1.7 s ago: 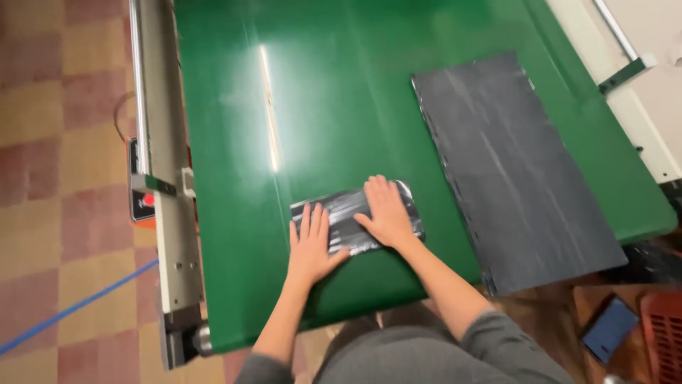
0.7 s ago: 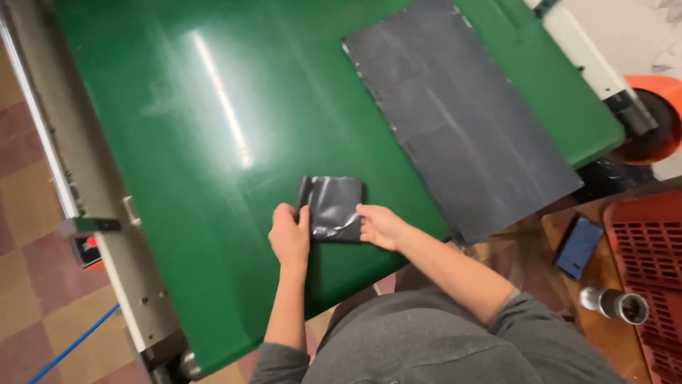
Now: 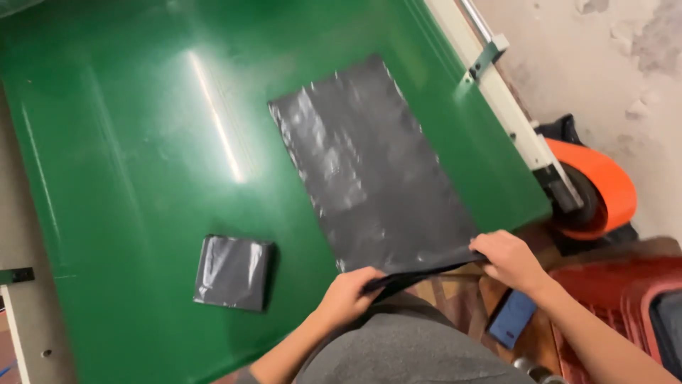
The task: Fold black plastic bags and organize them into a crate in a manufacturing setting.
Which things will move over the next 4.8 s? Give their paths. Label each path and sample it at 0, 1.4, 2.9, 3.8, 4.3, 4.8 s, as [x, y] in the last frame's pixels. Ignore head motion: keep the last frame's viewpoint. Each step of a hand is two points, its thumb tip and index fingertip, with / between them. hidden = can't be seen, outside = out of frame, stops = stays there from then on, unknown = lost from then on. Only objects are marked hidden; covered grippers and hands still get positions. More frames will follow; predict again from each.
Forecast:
black plastic bag: [233, 273] [233, 273] [233, 273] [243, 291] [339, 350] outside
black plastic bag: [368, 176] [359, 176] [403, 177] [246, 266] [339, 320] outside
left hand: [377, 290]/[379, 280] [270, 174]/[307, 168] [381, 160]/[366, 160] [221, 258]/[203, 254] [344, 313]/[337, 297] outside
right hand: [482, 261]/[471, 247] [414, 180]/[403, 172] [422, 187]/[423, 190] [250, 266]/[255, 232] [360, 345]/[369, 322] outside

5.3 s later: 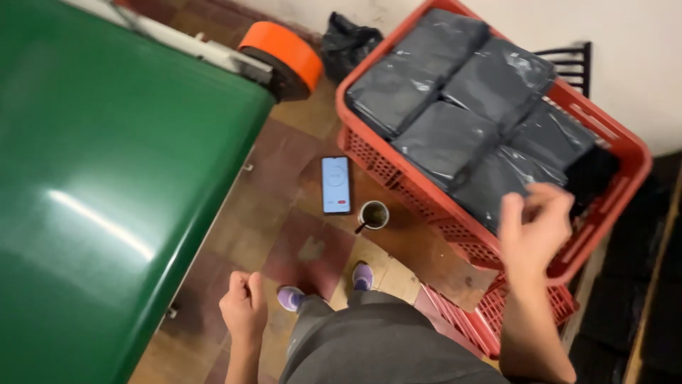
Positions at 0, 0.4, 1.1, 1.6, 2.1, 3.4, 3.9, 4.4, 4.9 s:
black plastic bag: hidden outside outside outside outside outside outside outside [42, 308]
left hand: [261, 274]/[255, 281] [205, 329]/[217, 338] outside outside outside outside outside [50, 371]/[57, 370] [30, 310]/[24, 325]
right hand: [503, 197]/[524, 194] [248, 326]/[233, 311] [125, 372]/[88, 367] [142, 369]/[87, 378] [103, 383]/outside outside [43, 325]/[25, 332] [59, 381]/[45, 382] [98, 291]/[99, 289]

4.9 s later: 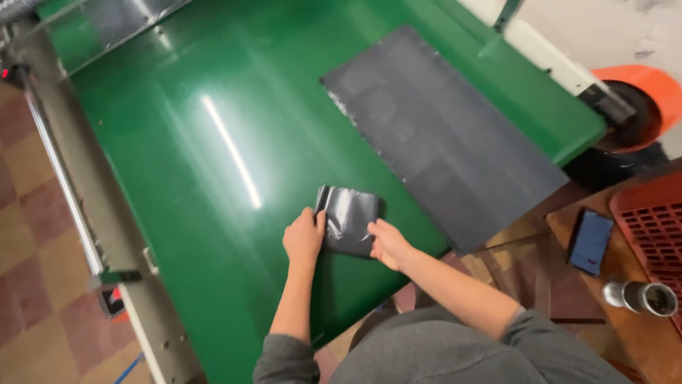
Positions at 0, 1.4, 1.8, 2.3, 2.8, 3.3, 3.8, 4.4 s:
black plastic bag: [347, 221] [331, 226] [331, 226] [331, 226] [331, 226] [331, 226] [331, 226] [361, 233]
black plastic bag: [442, 137] [407, 147] [412, 146] [420, 159] [452, 165] [466, 153] [416, 175] [358, 216]
left hand: [323, 214]/[310, 224] [346, 120]/[335, 121] [372, 127]/[379, 131] [392, 164]/[366, 159] [462, 186]/[456, 184] [458, 132]/[437, 133] [386, 177]/[371, 173] [331, 204]/[314, 203]
right hand: [369, 226]/[363, 225] [410, 78]/[406, 62] [414, 84]/[409, 75] [478, 148]/[471, 141] [466, 197]/[452, 180] [497, 150]/[481, 151] [428, 172]/[422, 154] [365, 217]/[369, 193]

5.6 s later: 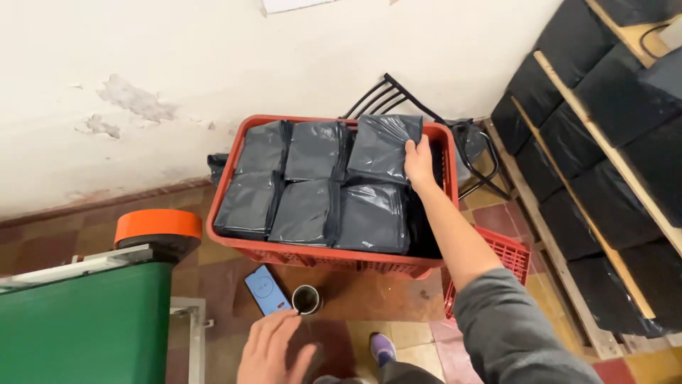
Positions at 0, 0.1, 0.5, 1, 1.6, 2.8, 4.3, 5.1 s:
left hand: [307, 346]/[292, 317] [295, 349]/[279, 323] outside outside outside outside outside outside
right hand: [408, 142]/[408, 135] [403, 143]/[410, 135] [402, 140]/[417, 126] outside outside outside outside outside

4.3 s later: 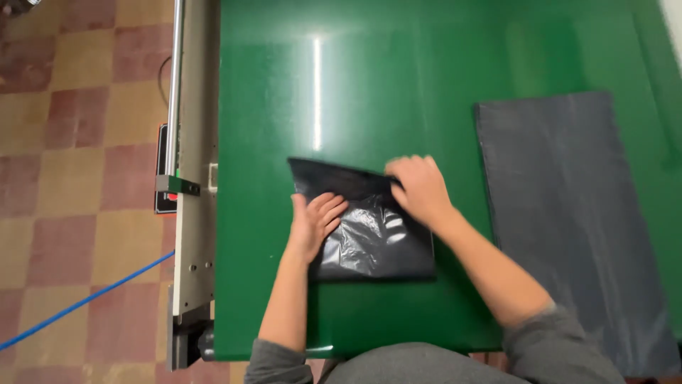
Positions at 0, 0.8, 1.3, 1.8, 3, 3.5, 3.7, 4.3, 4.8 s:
black plastic bag: [364, 222] [372, 273] [401, 264] [401, 258] stops
black plastic bag: [570, 224] [570, 224] [570, 224] [570, 224] [524, 201] [524, 219] [532, 224] [568, 251] [576, 243]
left hand: [304, 195]/[334, 195] [335, 313]/[331, 307] [378, 241]/[365, 241] [489, 354]/[527, 341] [501, 143]/[480, 133] [461, 176]/[493, 184] [469, 191]/[486, 194] [544, 289]/[537, 285] [576, 225]/[556, 216]
right hand: [394, 190]/[392, 178] [370, 320]/[356, 293] [422, 273]/[409, 265] [493, 377]/[479, 369] [581, 146]/[592, 119] [632, 226]/[637, 216] [621, 261]/[619, 253] [560, 304]/[557, 282] [604, 266]/[594, 261]

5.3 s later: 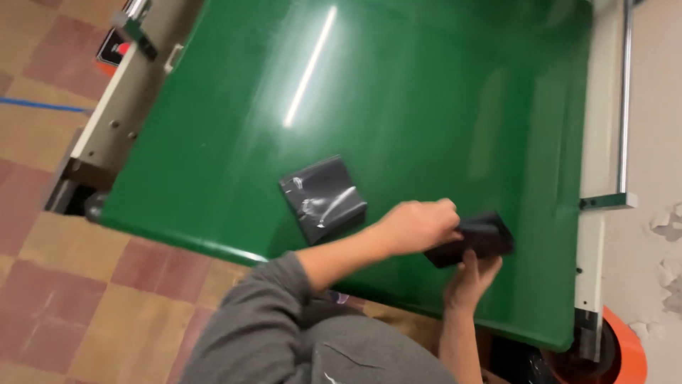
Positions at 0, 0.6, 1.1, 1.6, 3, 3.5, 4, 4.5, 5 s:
black plastic bag: [323, 198] [324, 216] [349, 251] outside hidden hidden hidden hidden hidden
black plastic bag: [471, 239] [336, 204] [356, 242] outside outside hidden hidden hidden hidden
black plastic bag: hidden hidden hidden hidden hidden outside outside outside [285, 131]
left hand: [454, 235]/[441, 224] [330, 183]/[319, 164] [350, 231]/[358, 218] outside outside [307, 334]/[311, 321] [258, 295]/[257, 259] [262, 283]/[263, 231] [261, 253]/[265, 224]
right hand: [464, 251]/[484, 242] [345, 219]/[368, 206] [355, 253]/[389, 227] outside outside [349, 357]/[358, 338] [290, 302]/[307, 263] [286, 289]/[298, 242] [308, 239]/[308, 230]

